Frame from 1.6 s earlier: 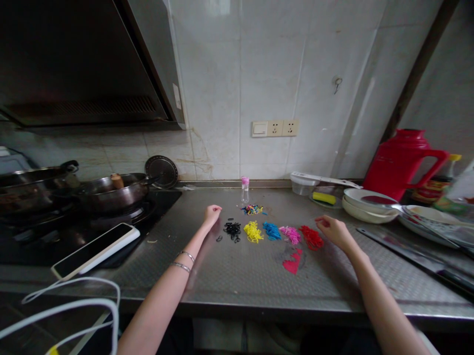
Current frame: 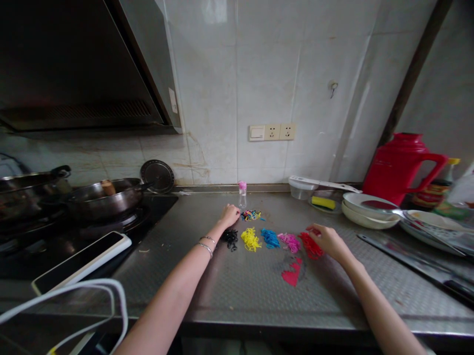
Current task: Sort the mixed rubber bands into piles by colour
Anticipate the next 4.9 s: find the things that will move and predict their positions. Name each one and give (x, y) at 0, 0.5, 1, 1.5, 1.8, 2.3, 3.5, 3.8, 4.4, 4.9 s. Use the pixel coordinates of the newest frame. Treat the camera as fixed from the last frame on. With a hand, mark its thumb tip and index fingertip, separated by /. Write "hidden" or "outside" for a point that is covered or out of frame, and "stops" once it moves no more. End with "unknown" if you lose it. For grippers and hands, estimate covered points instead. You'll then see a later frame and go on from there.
left hand: (240, 214)/(240, 215) (235, 213)/(237, 214) (233, 214)/(236, 214) (232, 212)/(234, 209) (234, 211)/(236, 209) (264, 227)/(266, 226) (227, 214)/(229, 212) stops
right hand: (311, 234)/(306, 232) (310, 234)/(306, 232) (309, 234)/(305, 232) (308, 234)/(305, 232) (309, 234)/(305, 232) (311, 233)/(306, 230) (297, 226)/(291, 222) (276, 217)/(270, 216) (267, 218)/(261, 213) (273, 225)/(266, 218)

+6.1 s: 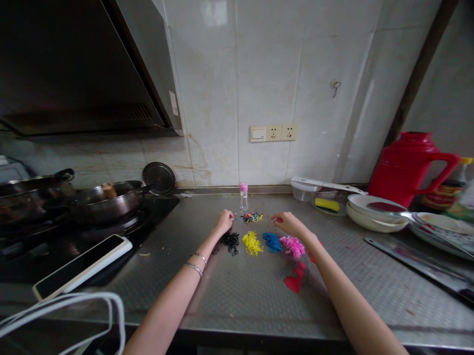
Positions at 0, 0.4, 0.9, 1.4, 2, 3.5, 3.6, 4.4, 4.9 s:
blue rubber band: (234, 217) (235, 215) (271, 236) hidden hidden hidden hidden hidden hidden
left hand: (233, 219)/(235, 220) (234, 217)/(235, 218) (271, 236)/(271, 234) (228, 213)/(232, 211) (225, 220)/(229, 218) (224, 220)/(229, 219) (224, 220)/(229, 219) (227, 218)/(228, 211) (263, 223)/(261, 222)
right hand: (276, 222)/(271, 221) (276, 223)/(272, 221) (277, 222)/(272, 220) (274, 224)/(269, 223) (270, 218)/(264, 215) (264, 218)/(258, 210) (263, 218)/(257, 209) (274, 217)/(265, 215) (280, 218)/(274, 217)

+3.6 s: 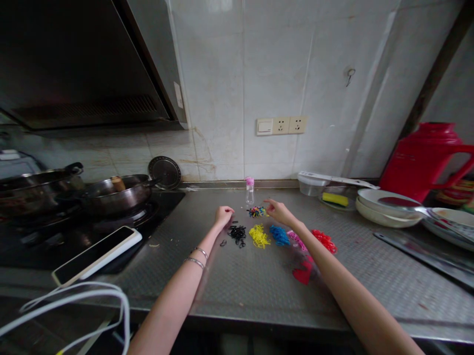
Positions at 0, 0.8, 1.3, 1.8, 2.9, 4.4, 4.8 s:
red rubber band: hidden hidden hidden hidden hidden (264, 211) (286, 218)
left hand: (230, 213)/(235, 212) (233, 211)/(234, 204) (269, 217)/(268, 215) (268, 215)/(268, 217) (252, 218)/(253, 219) (238, 212)/(240, 212) (237, 211)/(239, 212)
right hand: (270, 212)/(263, 203) (281, 211)/(271, 209) (287, 211)/(280, 211) (285, 213)/(279, 213) (282, 215)/(277, 216) (267, 212)/(265, 213) (286, 218)/(285, 220)

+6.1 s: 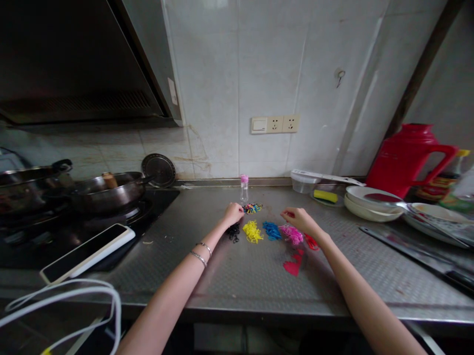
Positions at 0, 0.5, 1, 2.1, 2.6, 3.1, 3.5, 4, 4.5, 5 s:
blue rubber band: (244, 211) (244, 211) (265, 221) hidden hidden hidden hidden hidden hidden hidden
yellow rubber band: hidden hidden hidden hidden hidden (259, 208) (260, 208) (258, 212) (253, 223) hidden
left hand: (243, 213)/(244, 215) (242, 211)/(245, 214) (263, 221)/(266, 222) (232, 211)/(233, 211) (231, 211)/(233, 211) (231, 211)/(233, 212) (231, 211)/(232, 212) (231, 211)/(233, 211) (232, 212)/(233, 212) (237, 210)/(238, 211)
right hand: (283, 215)/(284, 218) (283, 216)/(283, 219) (283, 216)/(283, 219) (280, 212)/(276, 212) (266, 209)/(261, 206) (261, 209)/(259, 208) (264, 209)/(260, 208) (261, 214)/(257, 215) (259, 223)/(251, 223) (266, 218)/(260, 217)

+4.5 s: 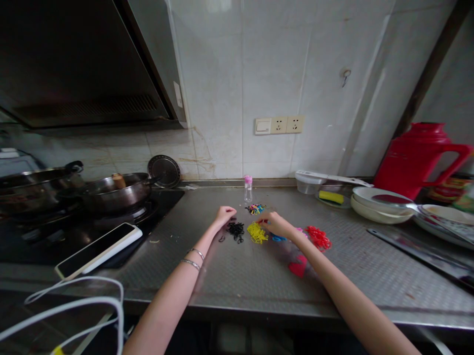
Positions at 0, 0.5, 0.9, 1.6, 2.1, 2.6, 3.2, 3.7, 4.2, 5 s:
pink rubber band: hidden hidden hidden (252, 210) (248, 210) (248, 206) (288, 223) hidden hidden hidden
left hand: (236, 212)/(237, 212) (241, 210)/(242, 211) (253, 214)/(254, 215) (251, 212)/(250, 213) (249, 211)/(248, 212) (248, 207)/(248, 207) (286, 223)/(289, 223) (258, 204)/(257, 210) (229, 205)/(230, 212) (230, 210)/(231, 212)
right hand: (264, 224)/(256, 224) (271, 218)/(264, 217) (271, 219)/(264, 218) (271, 220)/(265, 220) (271, 220)/(266, 220) (277, 213)/(271, 212) (297, 205)/(293, 201) (296, 206)/(291, 203) (281, 212)/(275, 209) (252, 214)/(245, 209)

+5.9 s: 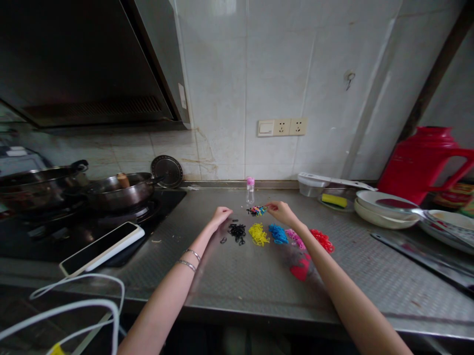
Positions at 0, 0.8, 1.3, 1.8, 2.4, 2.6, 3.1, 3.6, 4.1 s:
yellow rubber band: hidden hidden (258, 212) (253, 212) (251, 212) (251, 210) (249, 206) (257, 224) hidden
left hand: (233, 212)/(234, 213) (253, 214)/(254, 215) (256, 214)/(256, 216) (252, 214)/(253, 214) (250, 214)/(251, 217) (249, 210)/(251, 213) (248, 205)/(248, 208) (255, 223)/(258, 225) (236, 208)/(238, 206)

